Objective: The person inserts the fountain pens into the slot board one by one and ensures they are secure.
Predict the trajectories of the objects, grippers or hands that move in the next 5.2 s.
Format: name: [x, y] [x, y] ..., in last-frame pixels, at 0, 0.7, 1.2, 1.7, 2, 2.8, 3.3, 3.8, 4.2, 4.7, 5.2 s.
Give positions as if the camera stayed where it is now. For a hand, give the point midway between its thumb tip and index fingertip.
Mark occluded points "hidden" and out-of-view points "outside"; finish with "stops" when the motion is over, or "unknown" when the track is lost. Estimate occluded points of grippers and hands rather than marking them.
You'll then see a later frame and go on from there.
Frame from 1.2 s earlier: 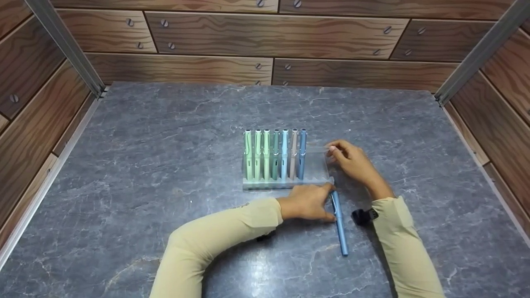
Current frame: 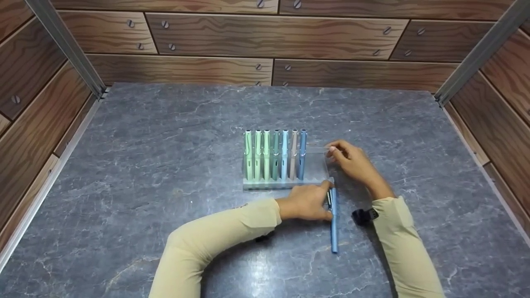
blue fountain pen: [335, 220] [326, 213] [324, 204] [321, 186] [319, 172] [314, 154] stops
left hand: [338, 205] [335, 197] [330, 188] [326, 170] [325, 159] [322, 146] stops

